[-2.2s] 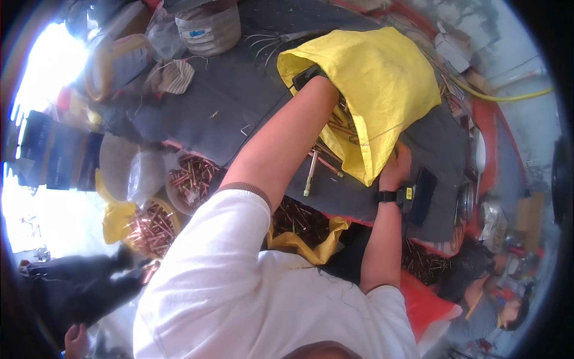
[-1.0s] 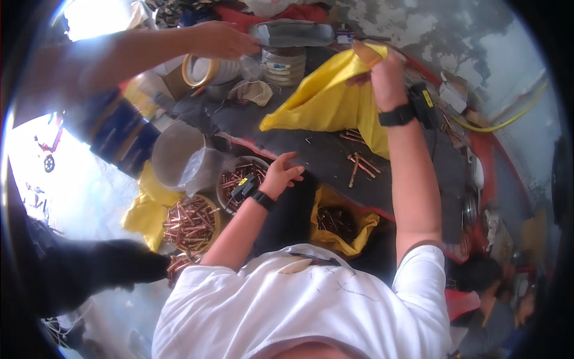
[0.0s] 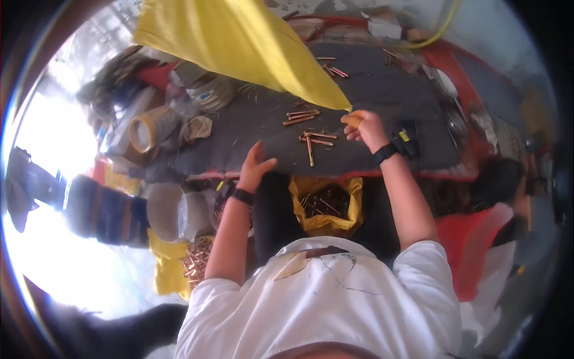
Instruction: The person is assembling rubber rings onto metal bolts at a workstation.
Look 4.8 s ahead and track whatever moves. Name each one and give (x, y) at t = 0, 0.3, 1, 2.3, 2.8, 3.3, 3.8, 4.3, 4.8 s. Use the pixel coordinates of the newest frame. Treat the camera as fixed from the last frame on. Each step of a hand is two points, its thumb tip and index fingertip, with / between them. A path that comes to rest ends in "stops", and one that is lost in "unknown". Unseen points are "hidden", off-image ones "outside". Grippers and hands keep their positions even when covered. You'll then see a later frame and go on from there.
yellow woven sack: (238, 40) (147, 75) hidden hidden hidden hidden hidden hidden hidden
copper-colored expansion bolt: hidden hidden (305, 99) (312, 111) (314, 102) (322, 106) (322, 106) (322, 108) (312, 108)
left hand: (276, 161)/(262, 141) (312, 164)/(302, 132) (308, 117)/(298, 99) (312, 117)/(306, 110) (308, 106)/(308, 103) (317, 108)/(317, 108) (317, 109)/(318, 109) (315, 111)/(316, 111) (306, 109)/(307, 111)
right hand: (343, 119)/(343, 120) (325, 158)/(331, 140) (335, 132)/(338, 123) (355, 114)/(362, 113) (344, 99)/(341, 104) (337, 105)/(337, 100) (339, 103)/(338, 103) (335, 106)/(334, 102) (326, 107)/(329, 105)

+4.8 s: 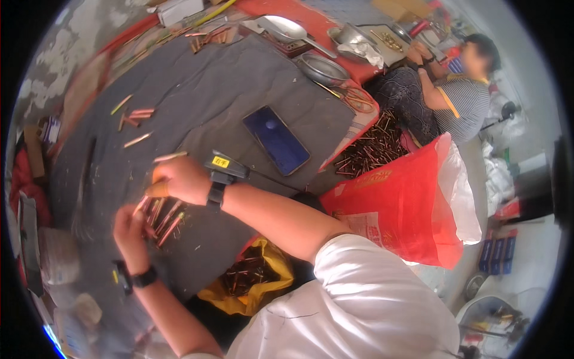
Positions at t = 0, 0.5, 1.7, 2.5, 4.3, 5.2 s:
copper-colored expansion bolt: (142, 203) (140, 199) (135, 190) stops
copper-colored expansion bolt: hidden hidden hidden hidden (155, 186) (167, 171)
left hand: (137, 210)/(140, 209) (133, 210)/(136, 208) (151, 203)/(146, 197) (147, 202)/(146, 198) (147, 201)/(144, 193) (155, 192)/(150, 188)
right hand: (153, 193)/(155, 183) (151, 194)/(152, 175) (161, 184)/(164, 178) (161, 181)/(153, 170) (161, 175)/(160, 169) (181, 154)/(178, 152)

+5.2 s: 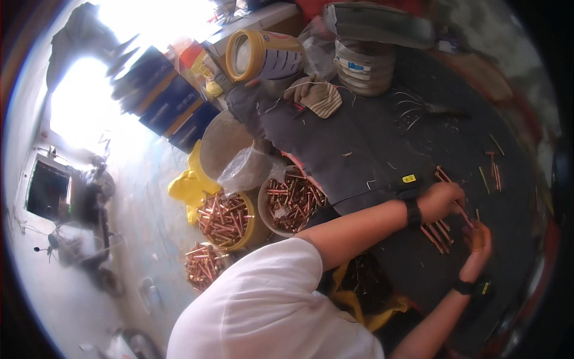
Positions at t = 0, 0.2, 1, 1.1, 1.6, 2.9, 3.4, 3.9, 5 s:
copper-colored expansion bolt: (464, 215) (466, 215) (445, 198) stops
copper-colored expansion bolt: (429, 212) (429, 212) (429, 212) (429, 212) (444, 206) (465, 213) (468, 217) stops
yellowish expansion bolt: (442, 232) (442, 232) (442, 232) (442, 232) (442, 232) (442, 232) (452, 220) (470, 202) (463, 220)
left hand: (458, 212)/(460, 207) (458, 211)/(461, 206) (444, 183)/(450, 171) (439, 183)/(444, 172) (439, 207)/(440, 201) (452, 202)/(452, 197) (451, 190)/(448, 187) (458, 212)/(462, 208) (451, 216)/(452, 212)
right hand: (477, 230)/(475, 223) (478, 229)/(477, 222) (471, 227)/(470, 220) (467, 226)/(468, 219) (465, 226)/(464, 223) (468, 225)/(466, 222) (455, 234)/(457, 231) (467, 226)/(465, 221) (466, 230)/(471, 224)

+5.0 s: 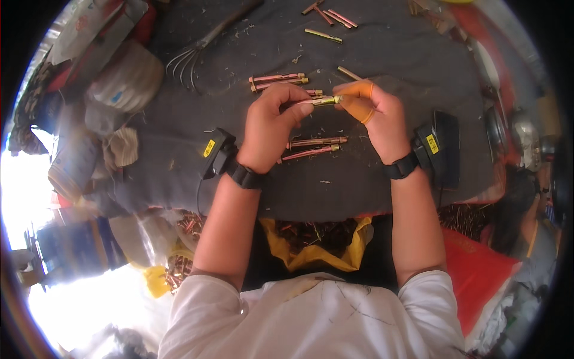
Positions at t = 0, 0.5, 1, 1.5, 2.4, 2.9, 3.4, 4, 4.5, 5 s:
yellowish expansion bolt: (316, 101) (312, 118) stops
copper-colored expansion bolt: (317, 142) (313, 141) (330, 117) (333, 100) (335, 98) (335, 103) (308, 96) (306, 94) (308, 97) (316, 115)
left hand: (308, 107)/(306, 101) (294, 100)/(291, 84) (325, 132)/(321, 110) (313, 107)/(314, 101) (317, 104)/(317, 97) (316, 108)/(318, 100) (286, 101)/(290, 99) (279, 99)/(282, 97) (280, 98)/(281, 98) (285, 105)/(288, 106)
right hand: (339, 101)/(340, 91) (344, 140)/(342, 127) (352, 110)/(351, 102) (356, 97)/(357, 85) (364, 97)/(360, 82) (351, 107)/(349, 93) (326, 101)/(332, 96) (315, 104)/(323, 92) (315, 104)/(323, 99) (324, 110)/(330, 104)

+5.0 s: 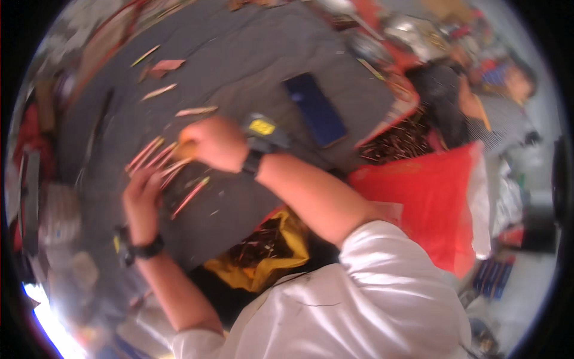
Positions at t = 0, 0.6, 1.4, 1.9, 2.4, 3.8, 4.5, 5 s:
yellowish expansion bolt: (173, 172) (173, 172) (173, 172) (173, 172) (173, 172) (176, 161) (168, 158) (169, 159)
copper-colored expansion bolt: (175, 167) (153, 178) stops
copper-colored expansion bolt: (190, 197) (184, 194) (162, 156) (164, 155) (164, 156) (205, 209) stops
left hand: (156, 172)/(160, 170) (156, 172)/(153, 163) (151, 165)/(156, 167) (151, 164)/(156, 165) (151, 164)/(155, 164) (172, 177)/(165, 173) (159, 168)/(160, 163) (160, 167)/(160, 163)
right hand: (182, 157)/(186, 147) (204, 179)/(202, 169) (190, 144)/(184, 131) (183, 142)/(175, 123) (190, 134)/(183, 130) (192, 140)/(193, 136) (186, 144)/(179, 134) (185, 150)/(174, 132)

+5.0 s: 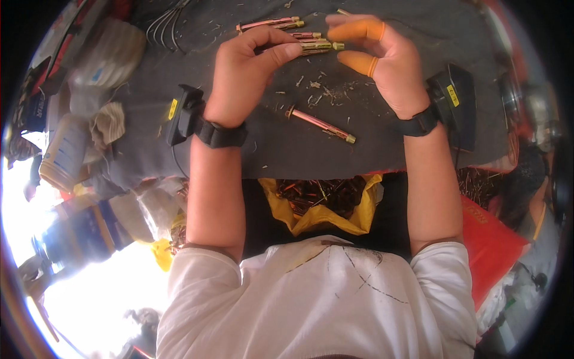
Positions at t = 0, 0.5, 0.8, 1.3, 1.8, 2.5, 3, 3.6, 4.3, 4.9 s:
copper-colored expansion bolt: (312, 52) (312, 52) (312, 52) (312, 52) (312, 52) hidden hidden hidden hidden (300, 52)
yellowish expansion bolt: (314, 46) (310, 46) (315, 46) (327, 78) (312, 102) stops
copper-colored expansion bolt: (302, 52) (302, 52) (302, 52) (302, 52) (304, 62) (308, 42) (306, 42) (305, 44) (303, 44) (314, 111)
left hand: (298, 47)/(296, 43) (296, 46)/(294, 44) (299, 47)/(297, 45) (306, 62)/(304, 61) (283, 71)/(280, 56) (289, 39)/(289, 42) (288, 39)/(287, 41) (282, 38)/(281, 36) (282, 38)/(281, 36) (282, 63)/(276, 51)
right hand: (339, 50)/(334, 24) (347, 37)/(333, 35) (344, 41)/(333, 34) (349, 40)/(339, 39) (347, 51)/(339, 43) (354, 31)/(349, 25) (346, 55)/(337, 40) (342, 46)/(334, 32) (351, 35)/(335, 32) (341, 50)/(339, 41)

